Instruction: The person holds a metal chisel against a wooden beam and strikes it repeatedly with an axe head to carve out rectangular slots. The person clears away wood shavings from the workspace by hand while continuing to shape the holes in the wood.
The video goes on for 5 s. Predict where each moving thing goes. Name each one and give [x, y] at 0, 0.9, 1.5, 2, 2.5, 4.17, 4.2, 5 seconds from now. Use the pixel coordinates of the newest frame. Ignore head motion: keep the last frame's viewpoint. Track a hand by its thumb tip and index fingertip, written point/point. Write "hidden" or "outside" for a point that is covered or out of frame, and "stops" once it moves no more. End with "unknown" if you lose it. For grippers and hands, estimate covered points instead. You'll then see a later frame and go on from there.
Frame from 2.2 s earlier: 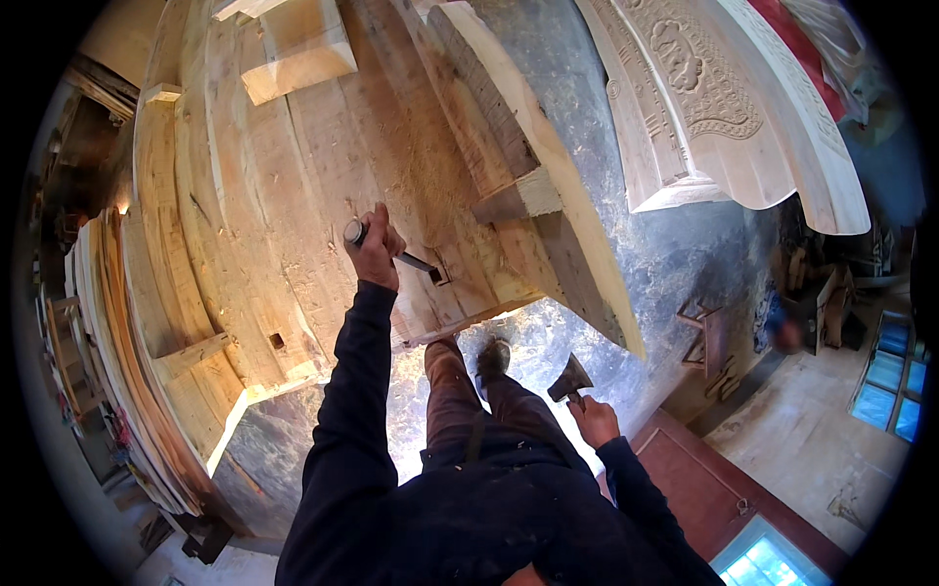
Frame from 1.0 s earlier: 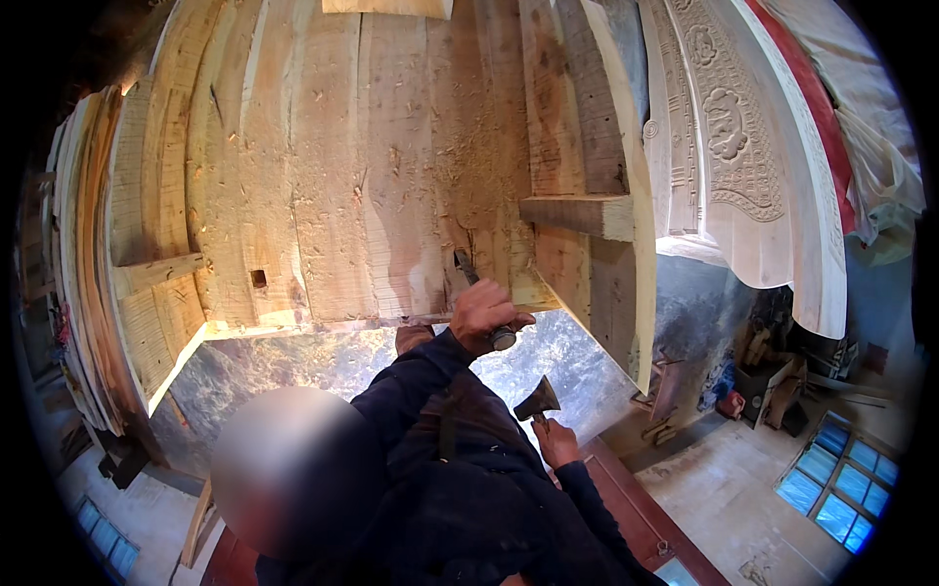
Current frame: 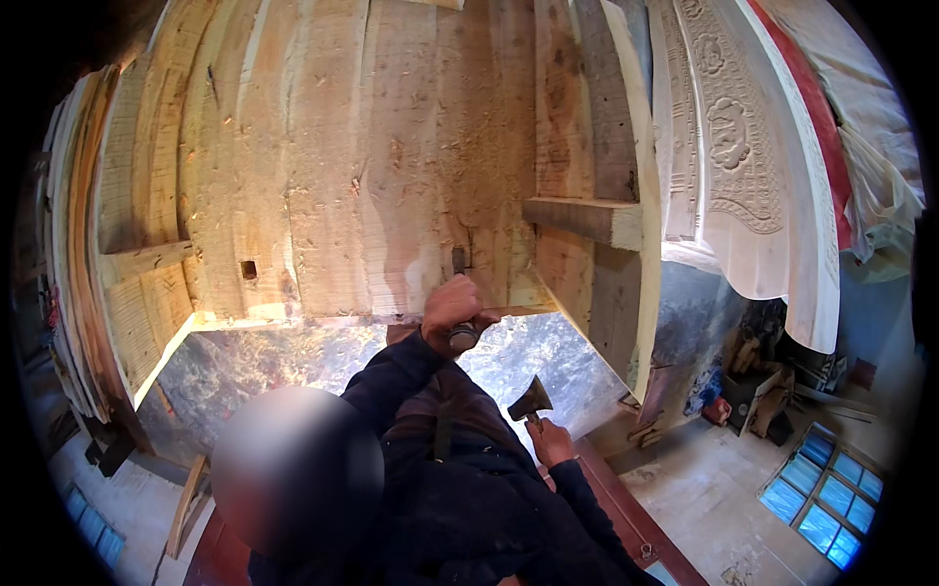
metal chisel: [461, 296] [476, 288] [498, 266] [496, 267] [477, 294] [484, 271] [483, 269] [482, 286]
axe with wooden handle: [536, 416] [558, 385] [728, 440] [713, 451] [566, 371] [683, 451] [700, 460] [541, 332]
left hand: [502, 319]/[473, 319] [527, 291]/[496, 298] [534, 250]/[507, 262] [531, 254]/[507, 264] [522, 315]/[503, 314] [517, 257]/[492, 269] [519, 255]/[493, 267] [498, 284]/[484, 284]
right hand: [528, 423]/[540, 430] [531, 388]/[537, 379] [685, 407]/[668, 381] [727, 448]/[671, 410] [554, 376]/[552, 382] [663, 451]/[627, 429] [681, 463]/[639, 436] [515, 343]/[529, 340]

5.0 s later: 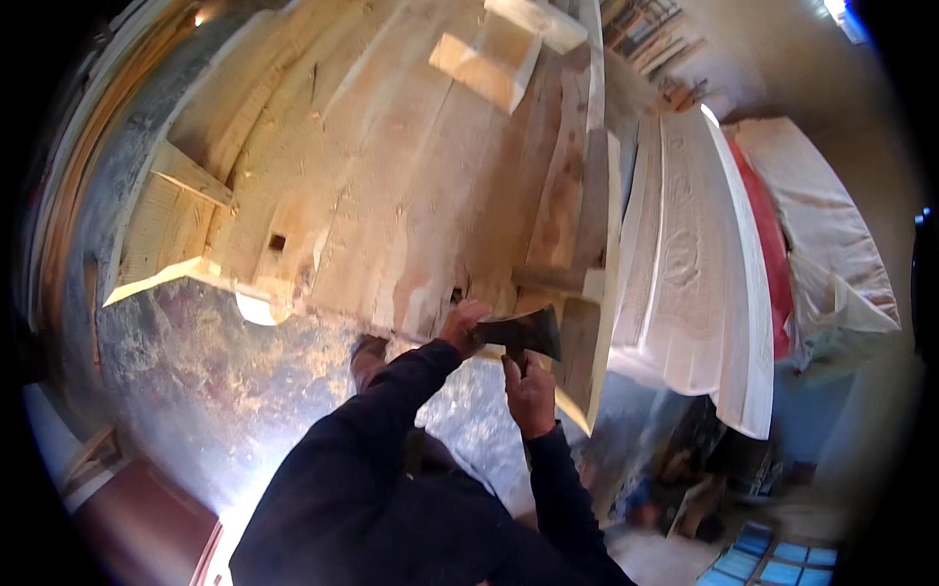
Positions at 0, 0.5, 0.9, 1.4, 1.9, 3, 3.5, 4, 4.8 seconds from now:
metal chisel: [469, 319] [478, 298] [478, 300] [463, 336] [453, 323] [455, 247] [461, 255] [454, 323] [478, 320]
axe with wooden handle: [519, 352] [628, 384] [540, 325] [521, 350] [501, 330] [482, 456] [472, 456] [492, 450] [537, 410]
left hand: [483, 320]/[472, 318] [502, 294]/[483, 302] [505, 287]/[485, 287] [487, 329]/[479, 328] [475, 324]/[479, 316] [497, 220]/[470, 226] [474, 211]/[454, 234] [479, 325]/[461, 328] [508, 320]/[485, 320]
right hand: [499, 355]/[507, 359] [596, 368]/[579, 380] [530, 330]/[534, 327] [513, 355]/[519, 355] [495, 347]/[502, 348] [472, 466]/[472, 464] [464, 469]/[465, 464] [482, 452]/[485, 453] [507, 393]/[506, 387]

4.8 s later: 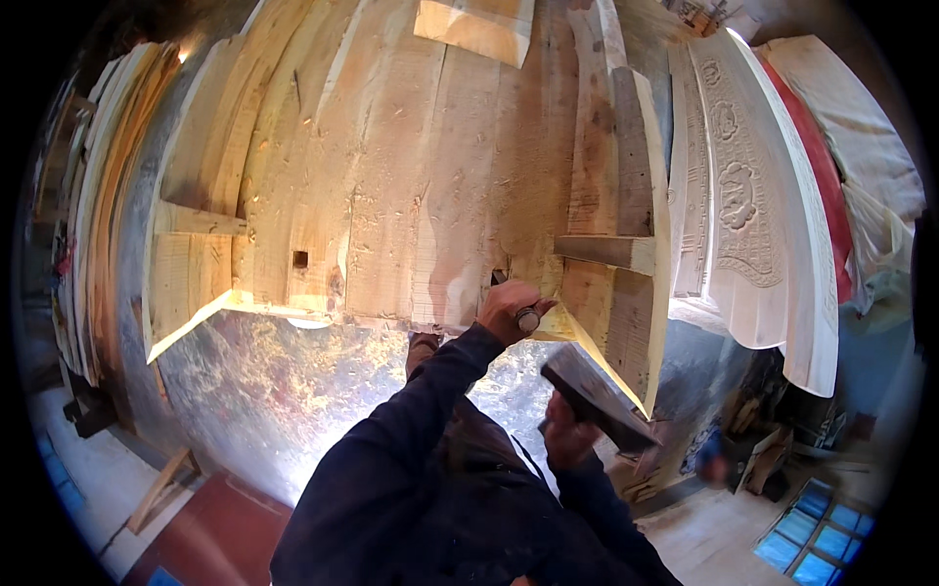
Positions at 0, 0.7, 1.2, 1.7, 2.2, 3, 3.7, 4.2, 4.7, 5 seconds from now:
metal chisel: [519, 309] [515, 310] [529, 296] [529, 290] [526, 287] [512, 310] [495, 285] [499, 209] [452, 257] [406, 324]
axe with wooden handle: [587, 406] [573, 357] [686, 412] [694, 389] [715, 393] [571, 349] [557, 442] [543, 449] [530, 443] [535, 444]
left hand: [551, 305]/[526, 309] [549, 304]/[535, 303] [556, 281]/[534, 292] [556, 280]/[533, 288] [551, 276]/[530, 286] [544, 306]/[521, 310] [518, 272]/[508, 286] [519, 187]/[503, 209] [480, 254]/[472, 243] [431, 363]/[415, 358]
right hand: [554, 391]/[553, 382] [552, 351]/[559, 354] [655, 389]/[627, 396] [681, 375]/[641, 370] [688, 381]/[653, 382] [554, 367]/[562, 367] [550, 445]/[545, 459] [535, 452]/[532, 466] [525, 449]/[526, 464] [528, 453]/[529, 462]

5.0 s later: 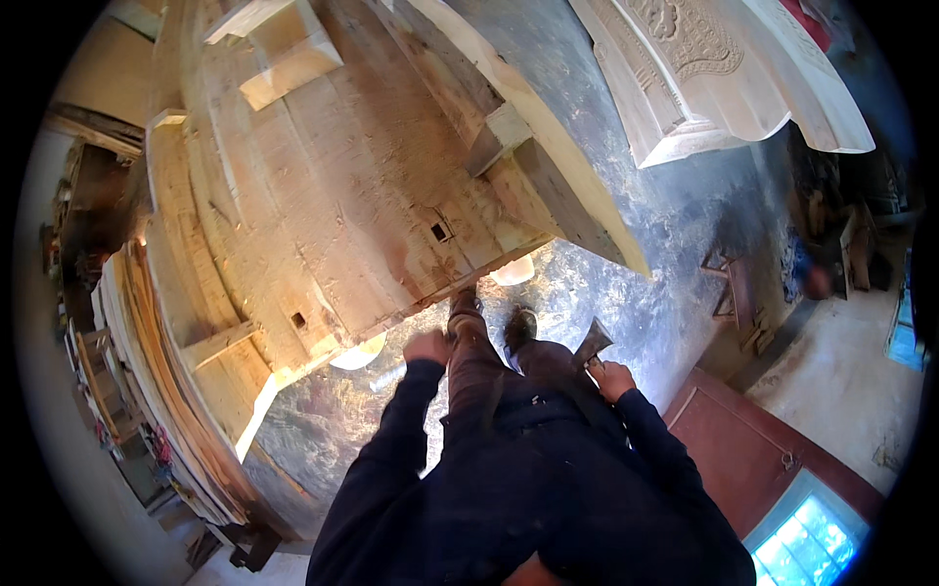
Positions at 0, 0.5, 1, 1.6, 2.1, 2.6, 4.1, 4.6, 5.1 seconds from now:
metal chisel: [408, 314] [421, 400] [391, 336] [462, 317] [388, 213] [399, 216] [422, 204] [444, 272] [386, 211]
axe with wooden handle: [594, 356] [605, 348] [605, 355] [605, 365] [590, 360] [557, 292] [486, 213] [574, 343] [560, 356]
left hand: [449, 333]/[436, 337] [430, 400]/[422, 406] [419, 317]/[407, 290] [479, 319]/[471, 318] [383, 177]/[383, 208] [399, 183]/[402, 203] [439, 183]/[434, 197] [453, 250]/[448, 260] [376, 171]/[378, 198]
right hand: [590, 368]/[600, 376] [599, 367]/[601, 365] [594, 402]/[598, 407] [597, 370]/[601, 390] [582, 369]/[598, 377] [552, 310]/[567, 316] [480, 239]/[494, 230] [568, 356]/[583, 357] [556, 370]/[574, 372]

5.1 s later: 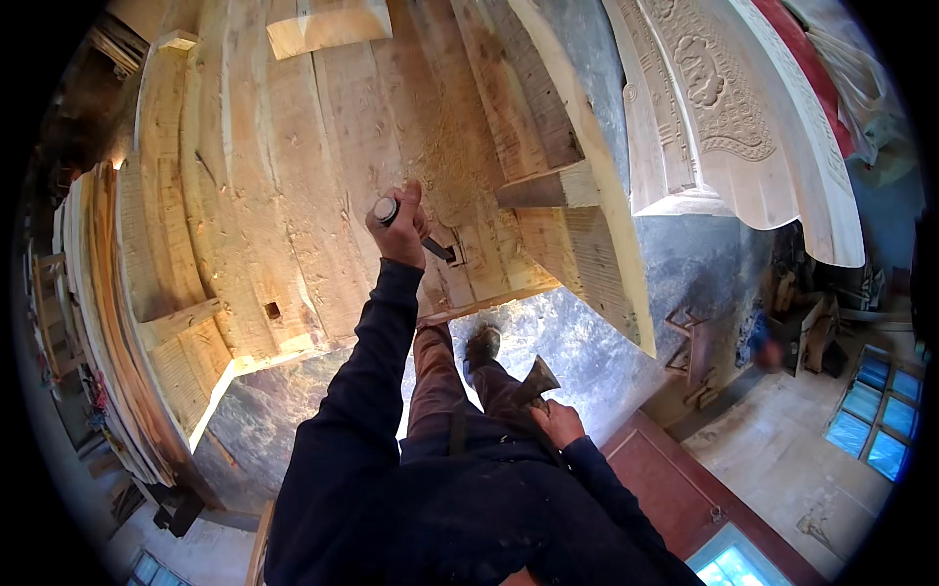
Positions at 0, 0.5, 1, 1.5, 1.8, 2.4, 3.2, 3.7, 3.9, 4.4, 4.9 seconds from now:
metal chisel: [412, 230] [420, 233] [433, 216] [440, 210] [438, 217] [437, 222] [431, 233] stops
axe with wooden handle: [537, 396] [542, 389] [539, 368] [466, 149] [445, 110] [491, 95] [519, 239] [478, 195] [455, 204] [477, 208] [490, 225]
left hand: [412, 181]/[406, 212] [426, 185]/[417, 208] [449, 172]/[449, 194] [455, 181]/[454, 193] [458, 188]/[450, 210] [456, 196]/[448, 216] [446, 196]/[445, 222] [450, 207]/[452, 212] [454, 205]/[454, 207] [456, 209]/[456, 216] [455, 207]/[447, 214]
right hand: [533, 409]/[547, 412] [538, 403]/[546, 406] [533, 382]/[546, 386] [470, 188]/[484, 171] [446, 163]/[466, 142] [452, 164]/[473, 155] [514, 267]/[528, 265] [461, 247]/[475, 228] [460, 231]/[488, 222] [478, 238]/[495, 232] [494, 261]/[507, 251]

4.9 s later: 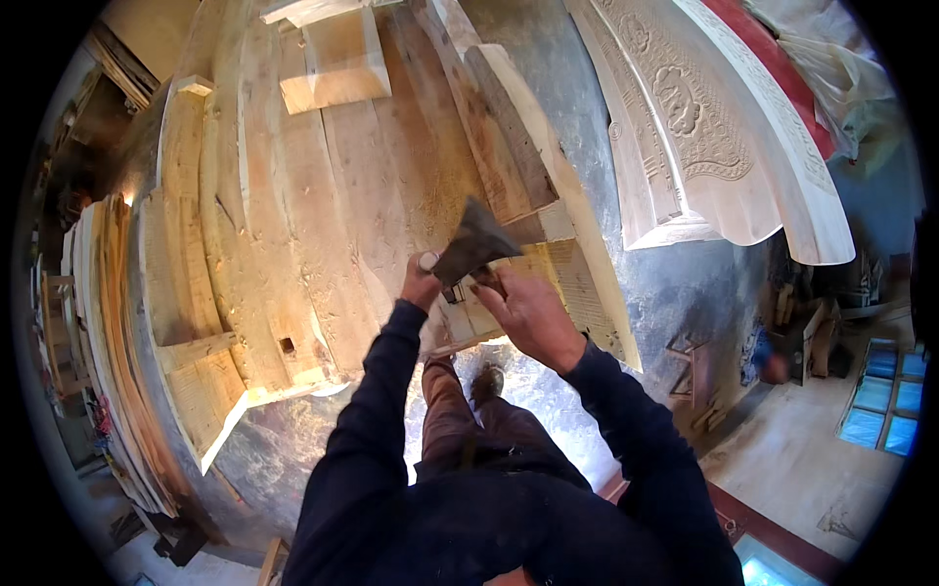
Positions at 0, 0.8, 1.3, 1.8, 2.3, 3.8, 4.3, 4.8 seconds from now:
metal chisel: [434, 271] [444, 289] [450, 300] [426, 253] [419, 270] hidden [444, 272] [468, 334]
axe with wooden handle: [480, 259] [477, 291] [485, 304] [570, 350] [550, 376] [463, 267] [486, 290] [575, 417]
left hand: [451, 247]/[445, 254] [459, 272]/[460, 272] [472, 281]/[474, 272] [427, 202]/[426, 227] [420, 229]/[412, 258] [456, 263]/[458, 264] [462, 261]/[458, 268] [495, 358]/[476, 355]
right hand: [484, 289]/[496, 281] [478, 311]/[489, 311] [487, 318]/[499, 308] [553, 361]/[561, 364] [541, 392]/[551, 393] [466, 286]/[478, 276] [488, 322]/[499, 320] [567, 416]/[570, 431]

